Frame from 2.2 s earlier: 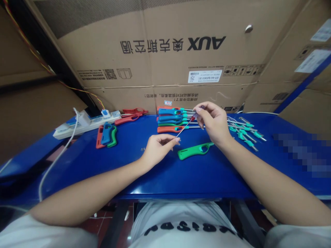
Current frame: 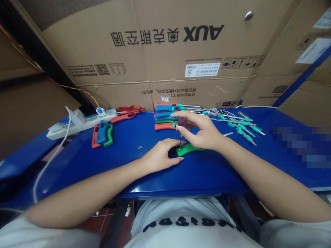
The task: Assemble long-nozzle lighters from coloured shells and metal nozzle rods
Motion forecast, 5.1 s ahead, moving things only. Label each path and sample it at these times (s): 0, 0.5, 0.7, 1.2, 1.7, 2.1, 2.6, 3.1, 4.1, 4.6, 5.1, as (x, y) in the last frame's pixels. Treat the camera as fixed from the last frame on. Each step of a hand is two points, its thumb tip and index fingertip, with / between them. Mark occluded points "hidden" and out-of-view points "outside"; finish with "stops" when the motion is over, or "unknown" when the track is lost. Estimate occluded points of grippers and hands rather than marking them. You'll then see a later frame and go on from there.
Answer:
left hand: (183, 159)/(186, 147) (182, 157)/(184, 150) stops
right hand: (179, 129)/(171, 118) (175, 134)/(168, 124) (175, 135)/(167, 124) (176, 132)/(165, 124) (175, 132)/(171, 126) (175, 132)/(173, 127) (177, 128)/(172, 124) (177, 128)/(166, 124) (177, 133)/(170, 126) (176, 131)/(166, 128) (178, 131)/(167, 130)

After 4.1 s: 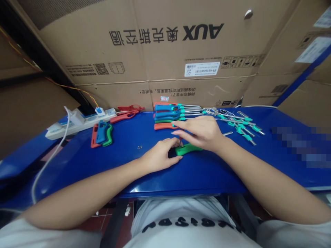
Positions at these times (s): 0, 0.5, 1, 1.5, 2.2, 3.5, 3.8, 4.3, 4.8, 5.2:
green long-nozzle lighter: (190, 148) (189, 149) (189, 149) (190, 147) (185, 149) stops
right hand: (176, 133)/(169, 126) (175, 131)/(165, 128) (177, 131)/(166, 130) (176, 132)/(169, 127) (176, 132)/(165, 128) (175, 136)/(168, 135) (176, 136)/(165, 133) (177, 134)/(166, 132) (180, 134)/(169, 133) (177, 135)/(173, 134)

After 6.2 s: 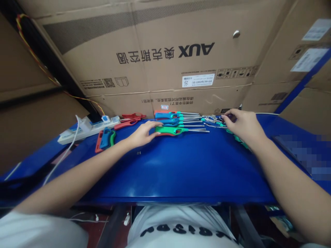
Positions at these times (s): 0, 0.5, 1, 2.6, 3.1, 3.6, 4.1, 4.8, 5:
small red-handled screwdriver: (223, 120) (220, 127) (216, 129) hidden hidden hidden hidden (206, 131) (206, 131)
blue lighter shell half: (105, 138) (105, 138) (105, 138) (105, 138) (100, 144) hidden hidden (170, 153) (171, 151)
left hand: (160, 133)/(163, 125) (160, 135)/(161, 129) (159, 135)/(159, 129) (145, 130)/(135, 123) (111, 136)/(107, 133) unknown
right hand: (223, 118)/(223, 119) (220, 130)/(221, 131) (214, 132)/(216, 132) (200, 136)/(197, 134) (200, 135)/(197, 133) (198, 136)/(195, 134) (199, 136)/(195, 134) (187, 157)/(187, 154) (188, 155)/(190, 153)

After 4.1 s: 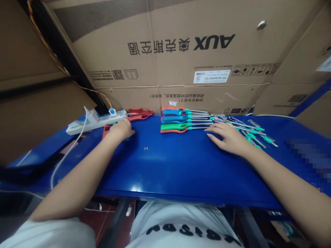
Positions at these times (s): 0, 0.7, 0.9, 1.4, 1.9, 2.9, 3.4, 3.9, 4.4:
blue lighter shell half: hidden (183, 151) (183, 148) (192, 155) (194, 159) (185, 153) (192, 153) stops
blue lighter shell half: hidden (182, 154) (182, 151) (183, 145) stops
metal nozzle rod with teal collar and wires: hidden hidden hidden hidden hidden (236, 123) (208, 141) (211, 151) (210, 157)
left hand: (132, 130)/(125, 121) (182, 157)/(185, 148) (177, 154)/(181, 143) (179, 151)/(181, 139) (184, 169)/(180, 158) (175, 157)/(172, 152) (179, 146)/(180, 138) (181, 153)/(183, 150) (182, 155)/(184, 153)
right hand: (208, 135)/(204, 133) (196, 155)/(195, 152) (197, 154)/(198, 152) (203, 145)/(205, 150) (232, 126)/(234, 125) (227, 122)/(226, 123) (208, 143)/(206, 143) (212, 154)/(211, 153) (212, 161)/(213, 159)

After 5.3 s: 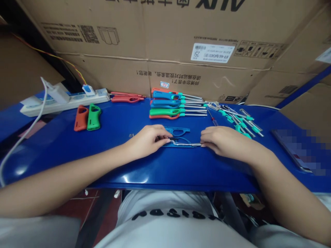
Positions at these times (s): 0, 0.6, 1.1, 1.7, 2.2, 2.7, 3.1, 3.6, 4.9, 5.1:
metal nozzle rod with teal collar and wires: (197, 145) (197, 146) (197, 145) (196, 145) (191, 145) (194, 146) (194, 145) (188, 143) stops
left hand: (172, 139)/(175, 138) (171, 141)/(175, 140) (170, 144)/(171, 142) (170, 148)/(171, 142) (173, 153)/(180, 141) (172, 153)/(178, 145) (171, 152)/(177, 146) (172, 150)/(175, 148) unknown
right hand: (204, 143)/(208, 149) (205, 145)/(207, 149) (203, 146)/(205, 147) (203, 147)/(204, 146) (188, 149)/(185, 146) (188, 151)/(188, 148) (190, 152)/(188, 150) (185, 147)/(182, 145) stops

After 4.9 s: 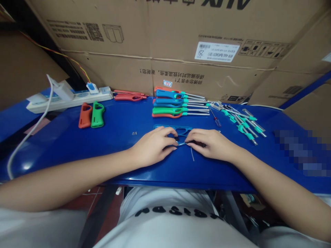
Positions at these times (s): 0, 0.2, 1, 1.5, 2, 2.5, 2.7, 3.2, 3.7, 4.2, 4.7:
blue lighter shell half: (181, 141) (181, 141) (183, 140) (184, 141) (179, 143) (177, 144) (176, 144) (175, 145) (175, 145) (175, 146) (178, 146)
metal nozzle rod with teal collar and wires: (190, 143) (190, 143) (203, 138) (207, 144) (191, 145) (189, 146) (189, 146) (187, 146) (187, 147) (187, 147) (197, 147)
small teal trigger piece: hidden hidden hidden (199, 127) (182, 142) (180, 143) (180, 143) stops
right hand: (189, 145)/(186, 145) (189, 145)/(185, 145) (231, 120)/(234, 118) (205, 130)/(206, 131) (190, 141)/(189, 143) (186, 144)/(187, 145) (185, 146)/(187, 147) (186, 146)/(186, 147) (186, 147)/(188, 149) (186, 147)/(188, 150) (187, 145)/(186, 148)

